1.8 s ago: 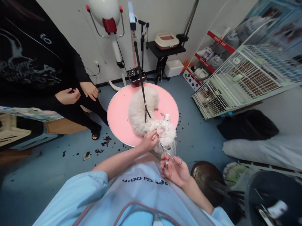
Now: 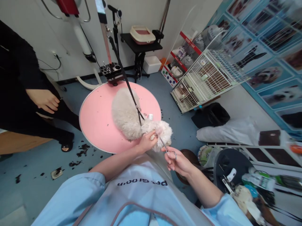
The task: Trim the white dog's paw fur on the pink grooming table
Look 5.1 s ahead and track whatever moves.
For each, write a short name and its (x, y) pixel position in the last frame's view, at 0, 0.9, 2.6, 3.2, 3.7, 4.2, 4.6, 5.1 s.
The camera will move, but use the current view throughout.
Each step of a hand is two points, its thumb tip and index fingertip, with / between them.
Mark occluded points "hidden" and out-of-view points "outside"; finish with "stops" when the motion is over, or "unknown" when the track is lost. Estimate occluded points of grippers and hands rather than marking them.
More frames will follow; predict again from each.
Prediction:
fluffy white dog: (134, 119) (134, 119) hidden (106, 105) (109, 110) (120, 115) (118, 115) (116, 117)
metal scissor-handled forceps: (166, 149) (167, 150) (159, 150) (146, 139) (142, 130) (139, 122) (133, 131) (133, 131)
right hand: (166, 154)/(162, 151) (167, 157)/(162, 151) (152, 153)/(156, 150) (141, 143)/(143, 140) unknown

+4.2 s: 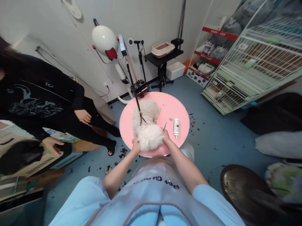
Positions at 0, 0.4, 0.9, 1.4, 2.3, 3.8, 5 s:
metal scissor-handled forceps: (165, 127) (160, 136) (160, 137) (158, 137) (157, 134) (165, 156) (165, 155)
left hand: (146, 142)/(145, 141) (149, 140)/(149, 135) (136, 140)/(138, 141) (147, 142)/(141, 134) (152, 144)/(151, 137) (154, 144)/(156, 141) (156, 144)/(159, 140)
right hand: (157, 127)/(157, 127) (156, 136)/(153, 134) (156, 136)/(155, 133) (154, 137)/(152, 137) (155, 136)/(156, 138) (167, 155)/(162, 156) (166, 155)/(163, 156)

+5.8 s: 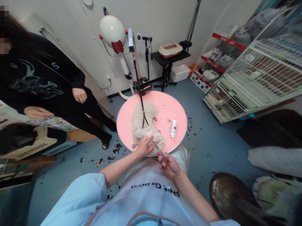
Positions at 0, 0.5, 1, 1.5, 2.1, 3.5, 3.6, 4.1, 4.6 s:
fluffy white dog: (144, 124) (145, 123) (146, 123) (146, 124) (145, 125) (145, 126) (145, 126) (145, 125) (141, 118)
right hand: (162, 153)/(157, 153) (162, 154)/(157, 154) (163, 156)/(159, 155) (162, 156)/(157, 156) (160, 160)/(157, 158) (158, 161)/(155, 157) (159, 162)/(156, 158) (160, 161)/(156, 157) (166, 164)/(160, 160)

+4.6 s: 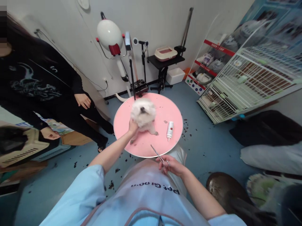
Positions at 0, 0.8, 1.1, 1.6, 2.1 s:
fluffy white dog: (139, 118) (130, 99) stops
metal scissor-handled forceps: (159, 157) (164, 154) (172, 158) (234, 182) (286, 202)
right hand: (163, 164)/(157, 161) (172, 160)/(160, 159) (171, 169)/(168, 160) unknown

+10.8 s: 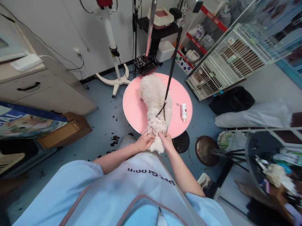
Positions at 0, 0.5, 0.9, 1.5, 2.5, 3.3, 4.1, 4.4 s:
metal scissor-handled forceps: (167, 132) (164, 139) (159, 141) (166, 138) (147, 148) (148, 153) (147, 149) (146, 152)
left hand: (153, 140)/(154, 142) (151, 134)/(154, 131) (147, 131)/(151, 126) (148, 140)/(152, 130) (147, 140)/(155, 133) (148, 139)/(156, 136) (149, 140)/(157, 136) (151, 140)/(158, 137)
right hand: (160, 132)/(159, 131) (158, 134)/(155, 135) (154, 134)/(153, 133) (158, 133)/(158, 138) (150, 150)/(142, 144) (149, 158)/(146, 152) (149, 152)/(143, 147) (145, 153)/(144, 148)

